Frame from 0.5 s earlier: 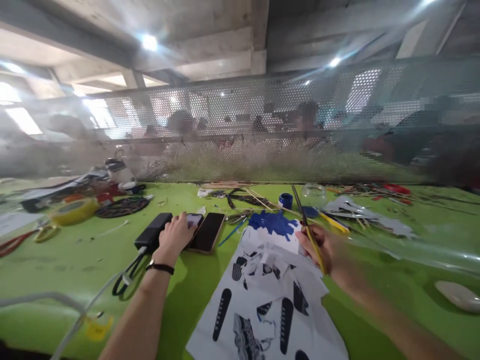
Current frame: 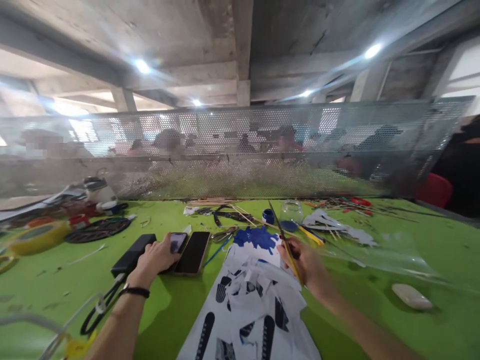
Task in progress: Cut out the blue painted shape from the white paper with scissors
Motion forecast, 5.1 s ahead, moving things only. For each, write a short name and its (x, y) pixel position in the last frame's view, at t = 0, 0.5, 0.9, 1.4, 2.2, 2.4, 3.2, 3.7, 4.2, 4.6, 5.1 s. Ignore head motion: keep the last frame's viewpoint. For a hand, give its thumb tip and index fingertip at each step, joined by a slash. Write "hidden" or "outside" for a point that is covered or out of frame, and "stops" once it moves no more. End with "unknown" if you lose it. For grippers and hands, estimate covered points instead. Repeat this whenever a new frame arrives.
scissors with red and yellow handles: (287, 247) (291, 242) (292, 243) (290, 245) (281, 268) (279, 269) (282, 272) (281, 270) hidden hidden hidden
black smartphone: (175, 245) (203, 219) (215, 225) (227, 240) (231, 240) (233, 243) (233, 246) (234, 244) (247, 249) stops
left hand: (179, 244)/(173, 238) (195, 217)/(199, 219) (227, 255)/(217, 217) (238, 253)/(237, 237) (235, 247)/(234, 235) (232, 243)/(238, 234) (237, 247)/(242, 235) (249, 273)/(245, 235) (248, 269)/(252, 241) (250, 265)/(253, 244) (252, 279)/(256, 244)
right hand: (272, 244)/(278, 254) (274, 240)/(279, 251) (277, 245)/(284, 255) (285, 246)/(286, 258) (285, 278)/(283, 271) (286, 278)/(283, 273) (286, 275)/(279, 269) (280, 265)/(277, 257) (262, 261)/(260, 244) stops

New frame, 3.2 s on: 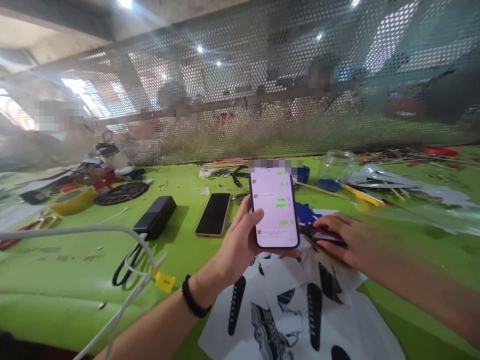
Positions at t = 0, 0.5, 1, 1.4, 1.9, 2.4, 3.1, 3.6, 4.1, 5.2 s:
black smartphone: (274, 206) (274, 203) (288, 211) stops
left hand: (268, 208)/(271, 193) (289, 241)/(275, 194) (284, 234)/(285, 201) (286, 230)/(287, 204) (292, 247)/(292, 205) (302, 256)/(297, 209) (290, 250)/(293, 205) (294, 250)/(294, 203) (296, 255)/(296, 205) (289, 223)/(291, 205)
right hand: (321, 237)/(312, 231) (317, 228)/(311, 219) (303, 224)/(296, 205) (305, 222)/(301, 207) (307, 226)/(298, 205) (309, 225)/(299, 204) (304, 230)/(297, 204) (306, 224)/(303, 208) (312, 224)/(299, 203) (301, 226)/(300, 203)

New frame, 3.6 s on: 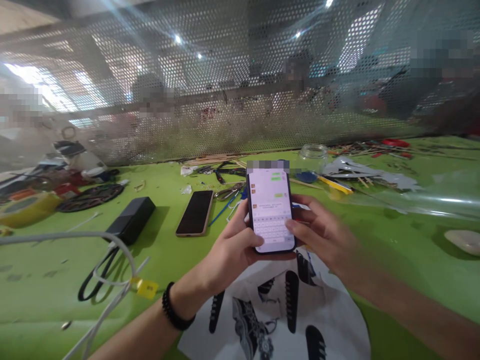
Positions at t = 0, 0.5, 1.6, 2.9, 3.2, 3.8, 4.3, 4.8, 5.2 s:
black smartphone: (270, 208) (268, 207) (269, 206) (267, 206) (270, 209) (262, 211) (260, 208) (263, 204) (263, 205)
left hand: (270, 243)/(270, 197) (271, 248)/(272, 199) (265, 217)/(269, 199) (262, 220)/(266, 197) (263, 221)/(267, 200) (262, 206)/(263, 200) (244, 196)/(272, 201) (252, 197)/(264, 193) (253, 197)/(259, 192)
right hand: (281, 217)/(280, 201) (286, 217)/(275, 197) (277, 219)/(277, 197) (280, 223)/(277, 198) (283, 215)/(280, 201) (280, 222)/(272, 203) (279, 227)/(275, 193) (272, 229)/(276, 191) (281, 218)/(278, 194)

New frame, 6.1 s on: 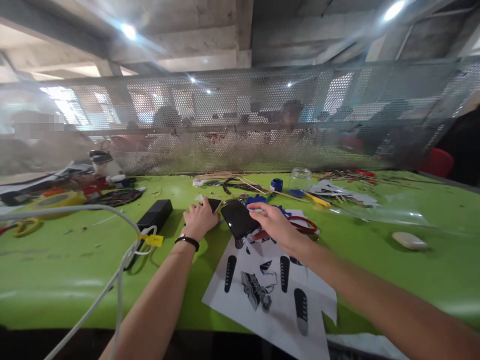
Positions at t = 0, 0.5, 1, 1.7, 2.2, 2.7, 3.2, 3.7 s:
black smartphone: (240, 218) (210, 229) (204, 232) (204, 232) (204, 233) (202, 218) stops
smartphone with pinkish case: (212, 207) (193, 190) (244, 202) (278, 202) (280, 198) (272, 208) stops
left hand: (217, 211)/(210, 204) (200, 193)/(191, 186) (235, 186)/(228, 177) (250, 214)/(248, 194) (207, 226)/(214, 209) (257, 202)/(246, 181) (273, 223)/(244, 184) (265, 216)/(245, 186)
right hand: (246, 211)/(245, 210) (215, 225)/(215, 221) (245, 202)/(241, 198) (287, 201)/(273, 197) (282, 205)/(276, 195) (272, 216)/(266, 206) (273, 220)/(266, 209) (278, 218)/(268, 209)

